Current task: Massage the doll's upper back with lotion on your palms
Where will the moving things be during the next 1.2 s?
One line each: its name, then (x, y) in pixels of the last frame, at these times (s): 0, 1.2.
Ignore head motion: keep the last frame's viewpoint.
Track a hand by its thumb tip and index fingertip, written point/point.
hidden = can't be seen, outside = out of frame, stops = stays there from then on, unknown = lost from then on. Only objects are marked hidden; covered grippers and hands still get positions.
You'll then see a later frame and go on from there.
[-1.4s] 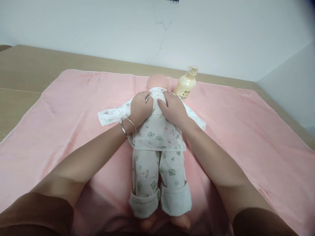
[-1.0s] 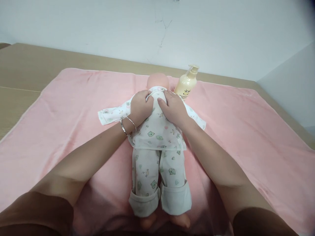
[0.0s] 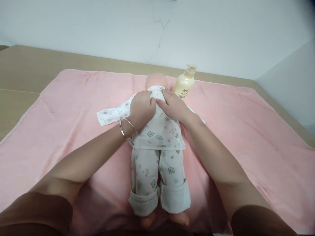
right hand: (157, 99)/(161, 91) (159, 100)/(160, 100)

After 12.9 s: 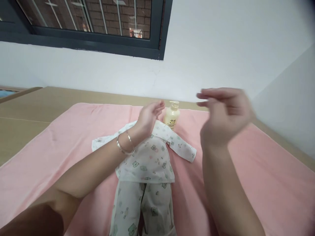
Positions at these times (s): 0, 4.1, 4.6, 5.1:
left hand: (160, 102)/(165, 101) (86, 103)/(148, 98) (122, 144)/(153, 101) (114, 152)/(128, 119)
right hand: (201, 104)/(196, 94) (57, 219)/(101, 128) unknown

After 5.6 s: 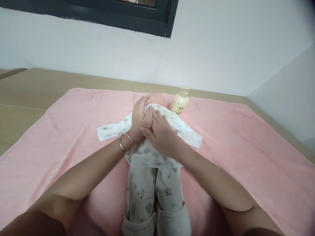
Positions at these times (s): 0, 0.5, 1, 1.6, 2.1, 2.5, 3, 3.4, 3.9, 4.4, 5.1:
left hand: (150, 107)/(151, 98) (146, 112)/(149, 109) (146, 114)/(150, 111) (146, 114)/(150, 112) (155, 122)/(156, 114) (150, 115)/(149, 117) (152, 113)/(148, 121) (152, 122)/(153, 125) (151, 113)/(151, 113) (153, 119)/(152, 110) (154, 122)/(154, 113)
right hand: (140, 127)/(145, 113) (152, 120)/(159, 111) (153, 118)/(158, 109) (154, 121)/(157, 110) (158, 115)/(163, 108) (157, 120)/(159, 120) (157, 120)/(158, 121) (157, 115)/(160, 113) (155, 116)/(159, 108) (159, 116)/(161, 108) (158, 116)/(161, 108)

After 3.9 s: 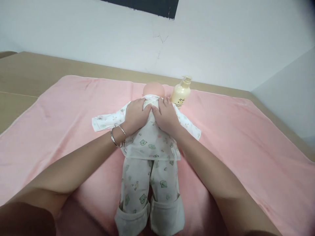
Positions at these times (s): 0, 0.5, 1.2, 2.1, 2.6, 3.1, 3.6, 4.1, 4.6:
left hand: (149, 104)/(149, 104) (151, 110)/(150, 102) (151, 113)/(152, 105) (148, 104)/(148, 107) (155, 115)/(155, 104) (146, 104)/(150, 105) stops
right hand: (153, 107)/(158, 100) (157, 108)/(159, 100) (156, 107)/(160, 99) (148, 121)/(146, 106) (159, 106)/(157, 100) (152, 113)/(146, 91) (153, 110)/(149, 99) (150, 112)/(146, 103) (179, 85)/(183, 66)

